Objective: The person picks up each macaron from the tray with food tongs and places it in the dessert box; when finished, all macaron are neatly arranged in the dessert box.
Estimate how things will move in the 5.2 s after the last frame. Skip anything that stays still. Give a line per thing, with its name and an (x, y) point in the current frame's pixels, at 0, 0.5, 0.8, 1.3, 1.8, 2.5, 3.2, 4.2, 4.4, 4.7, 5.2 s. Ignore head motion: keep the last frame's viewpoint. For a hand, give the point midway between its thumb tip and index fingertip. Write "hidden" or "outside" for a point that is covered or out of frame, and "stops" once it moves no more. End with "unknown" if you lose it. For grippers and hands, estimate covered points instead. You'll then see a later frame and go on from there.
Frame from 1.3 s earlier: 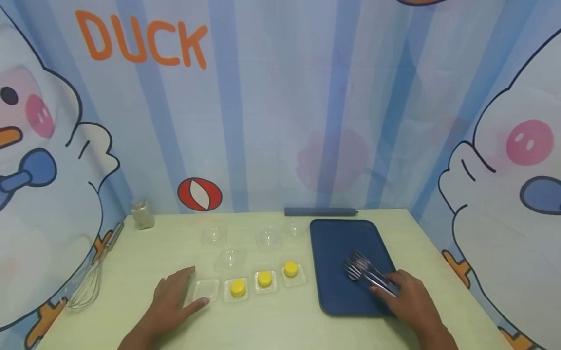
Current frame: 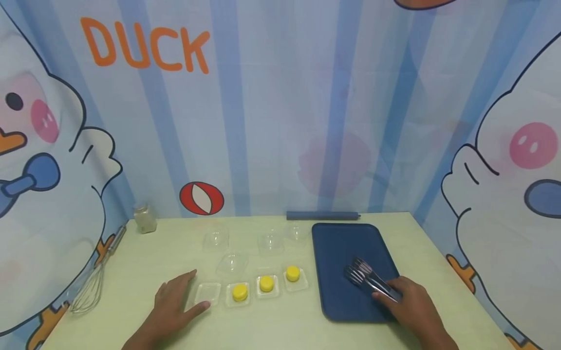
metal food tongs: (385, 289) (384, 288) (385, 287) (383, 280) (361, 269) (324, 265) (280, 272) (241, 284) (239, 286) stops
pink macaron: (359, 273) (359, 272) (359, 270) (356, 263) (333, 253) (293, 252) (251, 263) (211, 277) (209, 280) (207, 284) (206, 288)
right hand: (371, 282) (371, 281) (370, 279) (367, 273) (346, 261) (310, 257) (272, 264) (236, 277) (233, 280) stops

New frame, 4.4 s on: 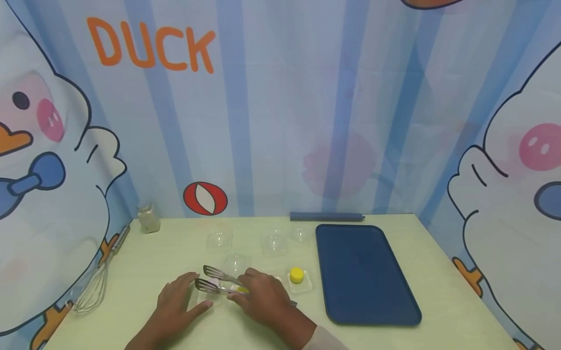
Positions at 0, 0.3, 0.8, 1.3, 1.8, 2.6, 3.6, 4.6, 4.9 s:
metal food tongs: (242, 287) (240, 289) (239, 290) (244, 291) (242, 291) (242, 288) (296, 275) (359, 269) (377, 266)
right hand: (236, 281) (235, 283) (234, 284) (239, 285) (238, 288) (238, 283) (288, 264) (347, 258) (364, 256)

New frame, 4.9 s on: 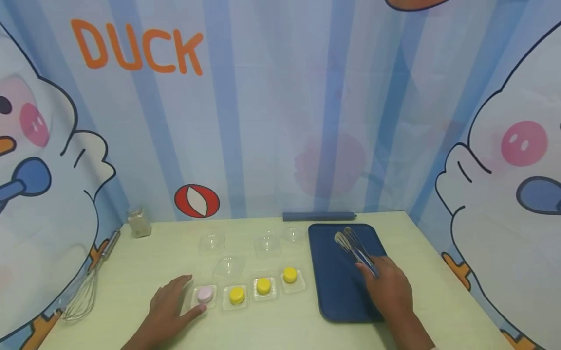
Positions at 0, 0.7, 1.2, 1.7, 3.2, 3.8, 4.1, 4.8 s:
metal food tongs: (368, 263) (403, 272) (415, 272) (417, 277) (420, 284) stops
right hand: (356, 254) (387, 255) (400, 259) (400, 263) (372, 247) (338, 244) (324, 240) (297, 228)

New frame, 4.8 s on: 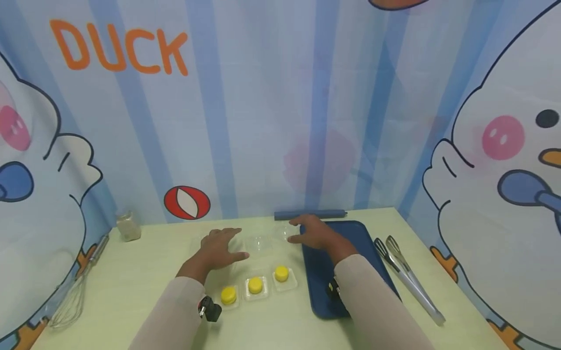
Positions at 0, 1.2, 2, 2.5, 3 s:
left hand: (249, 236) (256, 238) (255, 235) (257, 234) (261, 238)
right hand: (288, 227) (269, 235) (269, 233) (270, 231) (272, 235)

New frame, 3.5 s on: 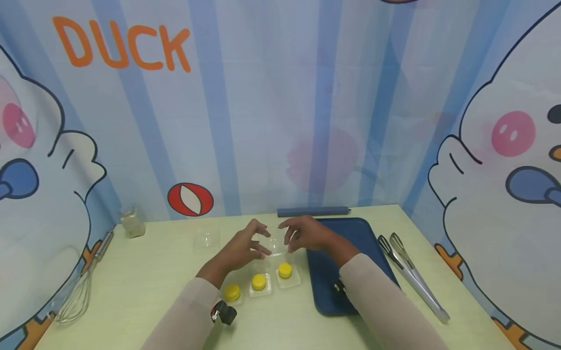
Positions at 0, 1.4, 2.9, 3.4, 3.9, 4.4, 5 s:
clear plastic dome lid: (275, 241) (281, 247) (286, 267) stops
left hand: (268, 237) (272, 248) (284, 261) stops
right hand: (282, 234) (287, 239) (294, 258) (294, 260) stops

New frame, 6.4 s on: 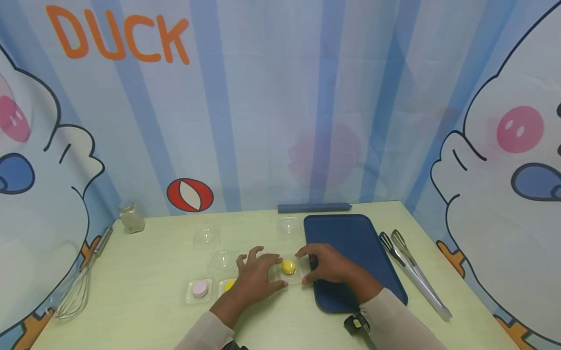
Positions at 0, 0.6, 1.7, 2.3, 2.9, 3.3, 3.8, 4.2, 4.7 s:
left hand: (284, 265) (284, 261) (282, 259) (253, 244) (232, 245) (223, 248) stops
right hand: (297, 262) (297, 260) (297, 259) (288, 251) (265, 246) (252, 246) (243, 249) stops

